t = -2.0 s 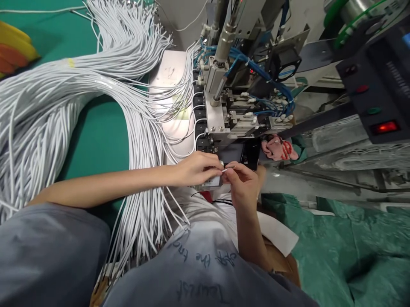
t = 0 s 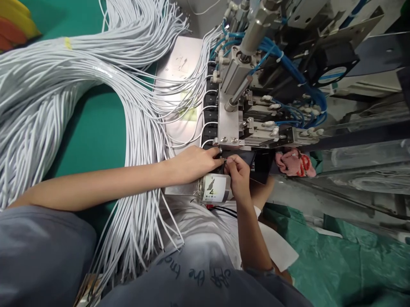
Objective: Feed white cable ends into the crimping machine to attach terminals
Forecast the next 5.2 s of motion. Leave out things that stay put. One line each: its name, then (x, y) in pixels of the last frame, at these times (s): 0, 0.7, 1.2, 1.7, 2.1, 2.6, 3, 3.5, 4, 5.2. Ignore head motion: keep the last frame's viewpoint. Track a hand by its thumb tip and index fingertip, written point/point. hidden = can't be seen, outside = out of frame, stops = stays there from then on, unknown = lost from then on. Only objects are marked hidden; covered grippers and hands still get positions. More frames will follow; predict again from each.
white cable: (224, 161) (219, 160) (212, 139) (207, 141) stops
white cable: hidden hidden hidden (225, 188) (230, 177) (229, 179) (228, 180) (227, 181) (227, 177) (225, 162)
left hand: (211, 163)/(220, 160) (201, 162)/(203, 164) (194, 146)/(199, 146) (230, 187)/(222, 180) (226, 177)/(227, 180) (226, 178)/(231, 184) (226, 182)/(228, 188) (224, 182)/(225, 186) (224, 176)/(220, 180) (209, 162)/(217, 160)
right hand: (228, 158)/(228, 167) (227, 154)/(227, 166) (194, 199)/(187, 203) (215, 187)/(215, 191) (241, 177)/(234, 172) (235, 177)/(231, 173) (234, 177)/(228, 180) (234, 177)/(227, 181) (236, 168)/(229, 176) (231, 157)/(228, 167)

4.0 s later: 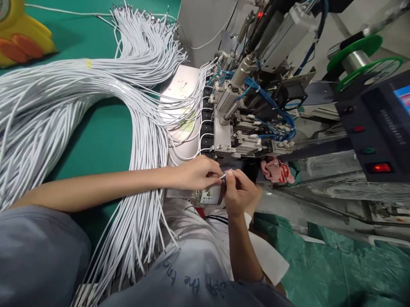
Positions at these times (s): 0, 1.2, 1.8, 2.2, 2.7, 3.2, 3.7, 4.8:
white cable: (223, 177) (221, 164) (214, 164) (212, 163) (209, 151) (206, 149) stops
white cable: hidden hidden hidden hidden (161, 208) (172, 208) (235, 197) (230, 194)
left hand: (220, 177)/(217, 181) (206, 167)/(212, 165) (195, 165)/(194, 171) (192, 163)/(194, 165) (198, 153)/(197, 157) (225, 207)/(221, 204) (227, 197)/(228, 197) (219, 193)/(221, 195)
right hand: (230, 170)/(224, 177) (224, 163)/(222, 172) (227, 166)/(227, 175) (225, 192)/(218, 202) (160, 202)/(159, 207) (171, 207)/(167, 209) (234, 197)/(235, 192) (231, 193)/(227, 200)

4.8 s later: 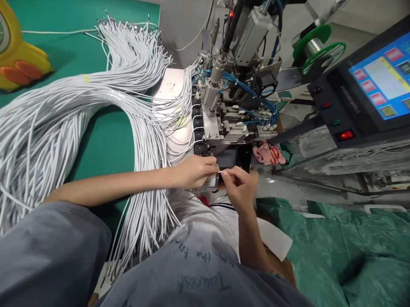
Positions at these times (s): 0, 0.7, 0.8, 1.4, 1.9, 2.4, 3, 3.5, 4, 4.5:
white cable: (222, 171) (214, 156) (213, 154) (212, 154) (207, 152) (207, 142) (198, 141) stops
white cable: hidden hidden hidden hidden hidden (172, 188) (220, 169) (218, 166) (216, 165) (217, 154)
left hand: (214, 173)/(216, 176) (207, 156)/(205, 157) (205, 156)/(205, 156) (200, 156)/(210, 152) (192, 151)/(192, 155) (198, 149)/(199, 152) (220, 170)/(219, 172) (214, 167)/(219, 170) (210, 165)/(212, 168) (210, 157)/(208, 160)
right hand: (223, 172)/(221, 178) (221, 153)/(218, 159) (218, 152)/(217, 159) (216, 150)/(215, 158) (224, 152)/(222, 160) (171, 191)/(169, 198) (222, 170)/(222, 167) (220, 167)/(218, 169) (218, 164)/(216, 169) (221, 156)/(216, 158)

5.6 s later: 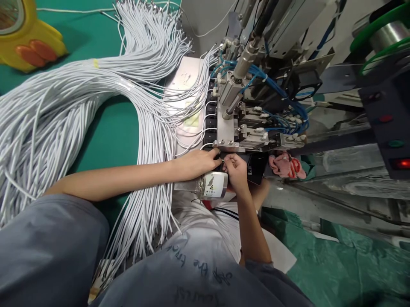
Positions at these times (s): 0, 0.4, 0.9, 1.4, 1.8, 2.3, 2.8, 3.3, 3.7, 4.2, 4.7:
white cable: (223, 161) (218, 160) (211, 144) (207, 145) stops
white cable: hidden hidden hidden (225, 192) (236, 191) (227, 188) (227, 185) (225, 175) (222, 160) stops
left hand: (210, 162)/(220, 159) (203, 160)/(202, 164) (198, 145)/(201, 148) (227, 205)/(229, 201) (228, 193)/(227, 196) (222, 189)/(223, 194) (222, 186)/(215, 190) (221, 178)/(215, 182) (216, 162)/(207, 166) (211, 162)/(218, 163) (210, 162)/(219, 162)
right hand: (224, 157)/(224, 160) (224, 155)/(224, 164) (185, 194)/(183, 195) (214, 201)/(212, 201) (246, 195)/(235, 189) (230, 191)/(226, 191) (229, 187)/(225, 189) (231, 174)/(224, 178) (229, 160)/(226, 162) (226, 159)/(225, 164) (225, 161)/(225, 164)

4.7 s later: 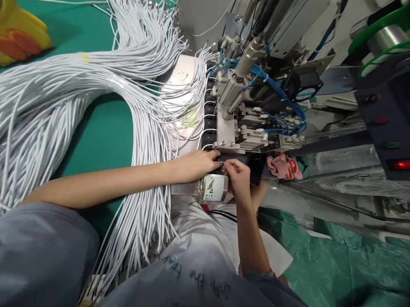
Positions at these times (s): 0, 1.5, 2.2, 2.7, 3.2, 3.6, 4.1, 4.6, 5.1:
white cable: (222, 164) (211, 145) (206, 146) stops
white cable: hidden (169, 199) (178, 202) (233, 192) (230, 193) (228, 190) (229, 188) (229, 182) (224, 163)
left hand: (210, 164)/(218, 164) (199, 150)/(200, 154) (230, 207)/(225, 204) (228, 193)/(225, 196) (229, 196)/(230, 199) (226, 193)/(228, 201) (220, 185)/(225, 188) (226, 186)/(224, 189) (218, 166)/(217, 168)
right hand: (225, 162)/(224, 166) (171, 203)/(170, 210) (181, 206)/(177, 204) (243, 196)/(234, 189) (233, 193)/(226, 197) (233, 190)/(228, 192) (232, 189)/(230, 199) (236, 179)/(228, 185) (229, 165)/(226, 166)

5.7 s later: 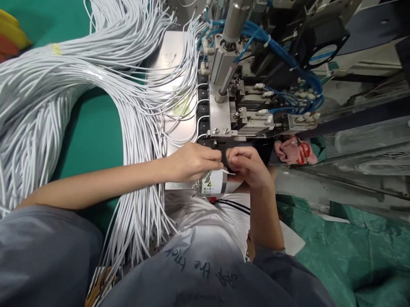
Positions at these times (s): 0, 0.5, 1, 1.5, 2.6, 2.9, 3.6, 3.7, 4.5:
white cable: (228, 172) (224, 161) (221, 158) (222, 152) (221, 153) (221, 153) (214, 153) (210, 150) (196, 136)
left hand: (214, 163)/(218, 167) (219, 163)/(224, 165) (214, 157)/(219, 161) (214, 156)/(213, 161) (205, 156)/(217, 151) (206, 158)/(216, 152) (193, 157)/(194, 159) (192, 152)/(194, 154) (224, 202)/(223, 198)
right hand: (230, 158)/(233, 164) (228, 161)/(226, 162) (226, 159)/(224, 167) (233, 151)/(231, 160) (226, 147)/(224, 158) (225, 147)/(223, 158) (228, 147)/(228, 159) (235, 155)/(231, 164) (180, 197)/(177, 190)

